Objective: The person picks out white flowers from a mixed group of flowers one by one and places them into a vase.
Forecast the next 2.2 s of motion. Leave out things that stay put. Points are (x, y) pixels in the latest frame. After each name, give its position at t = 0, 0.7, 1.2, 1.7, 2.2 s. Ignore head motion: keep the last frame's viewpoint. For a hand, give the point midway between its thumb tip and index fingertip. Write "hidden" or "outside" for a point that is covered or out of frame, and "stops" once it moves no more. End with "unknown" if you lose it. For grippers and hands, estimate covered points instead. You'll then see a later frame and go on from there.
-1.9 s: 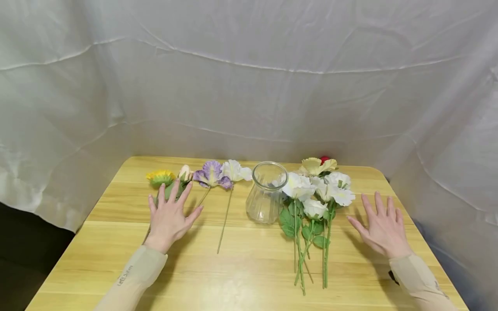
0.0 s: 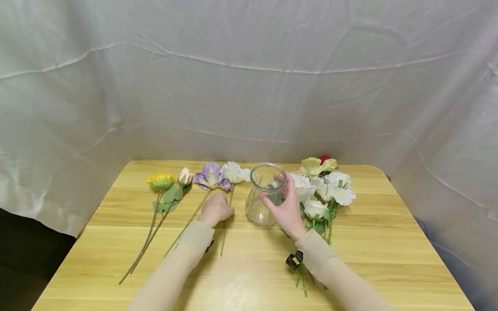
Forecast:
white iris: (234, 174) (232, 171) (231, 157) (224, 121) (224, 79)
left hand: (229, 211) (233, 205) (232, 197) (230, 169) (238, 136)

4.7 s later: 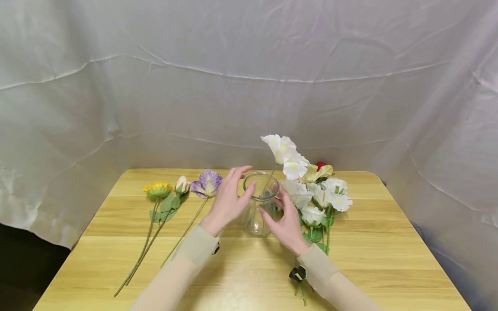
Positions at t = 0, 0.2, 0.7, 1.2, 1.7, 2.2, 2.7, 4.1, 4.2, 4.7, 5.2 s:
white iris: (285, 155) (285, 155) (285, 155) (285, 155) (285, 155) (271, 151) (256, 148) stops
white iris: (296, 193) (296, 193) (296, 193) (296, 193) (296, 193) (296, 193) (296, 193) (295, 192) (295, 192) (296, 190) (297, 179)
clear glass vase: (258, 204) (258, 204) (258, 204) (259, 204) (257, 204) (247, 202) (241, 201) (241, 201) (241, 201) (242, 199) (245, 198)
left hand: (256, 175) (253, 177) (252, 190) (259, 195) (259, 197) (247, 196) (242, 196) (242, 195) (242, 196) (243, 196) (247, 196)
right hand: (270, 197) (274, 203) (304, 217) (327, 222) (334, 228) (333, 228) (308, 227) (295, 223) (295, 223) (295, 220) (298, 210)

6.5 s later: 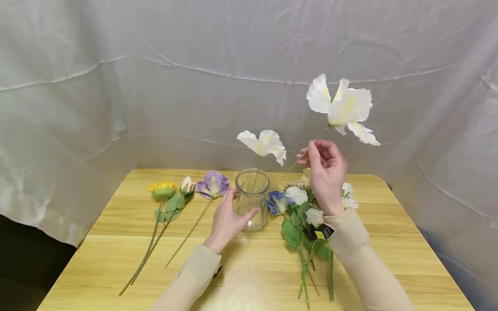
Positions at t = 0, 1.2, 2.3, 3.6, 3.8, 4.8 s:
white iris: (343, 107) (300, 131) (287, 147) (274, 166) stops
left hand: (252, 201) (251, 201) (251, 201) (247, 204) (245, 208) (259, 233)
right hand: (310, 145) (282, 160) (271, 174) (275, 182) (276, 190) (312, 223)

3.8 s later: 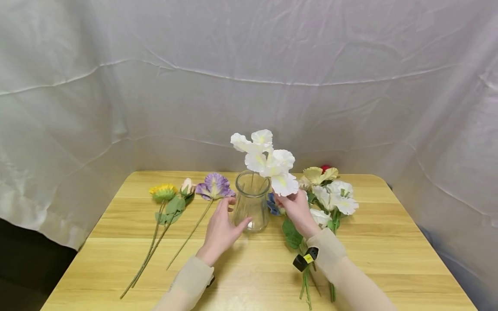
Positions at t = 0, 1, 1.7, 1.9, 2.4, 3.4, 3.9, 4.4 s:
left hand: (245, 209) (259, 234) (290, 244) (297, 252) (304, 260) (306, 260) (305, 260) (301, 256)
right hand: (276, 191) (313, 223) (344, 234) (344, 238) (339, 232) (339, 230) (342, 225) (340, 231)

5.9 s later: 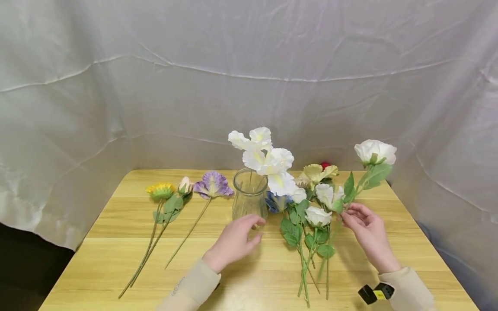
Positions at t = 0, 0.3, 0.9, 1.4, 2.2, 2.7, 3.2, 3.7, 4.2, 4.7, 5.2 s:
white iris: (251, 139) (251, 139) (251, 139) (251, 139) (243, 144) (238, 148) stops
white rose with leaves: (375, 154) (373, 145) (357, 124) (351, 117) (354, 105) (366, 88) (417, 71) (421, 77) (365, 100) (346, 116) (333, 124)
clear glass vase: (250, 200) (250, 200) (250, 200) (250, 200) (255, 201) (260, 203) stops
left hand: (265, 228) (249, 218) (241, 194) (248, 197) (256, 198) (260, 196) (258, 198) stops
right hand: (343, 210) (339, 206) (324, 192) (317, 187) (314, 175) (315, 159) (326, 141) (325, 139) (305, 155) (295, 164) (290, 172)

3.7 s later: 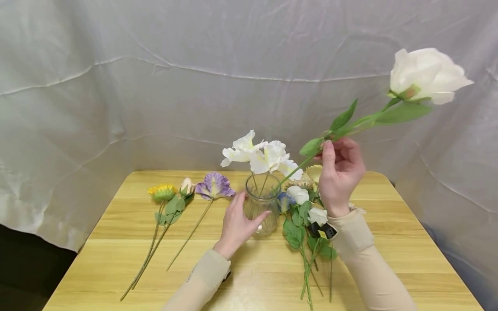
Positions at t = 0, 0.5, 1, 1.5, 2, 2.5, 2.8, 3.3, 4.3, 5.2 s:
white rose with leaves: (426, 77) (369, 100) (349, 116) (336, 124) (322, 133) (327, 145) (326, 140) (315, 137) (310, 132) (310, 132)
right hand: (328, 140) (308, 156) (297, 166) (292, 174) (286, 181) (286, 183) (287, 182) (285, 184) (293, 203) (333, 223)

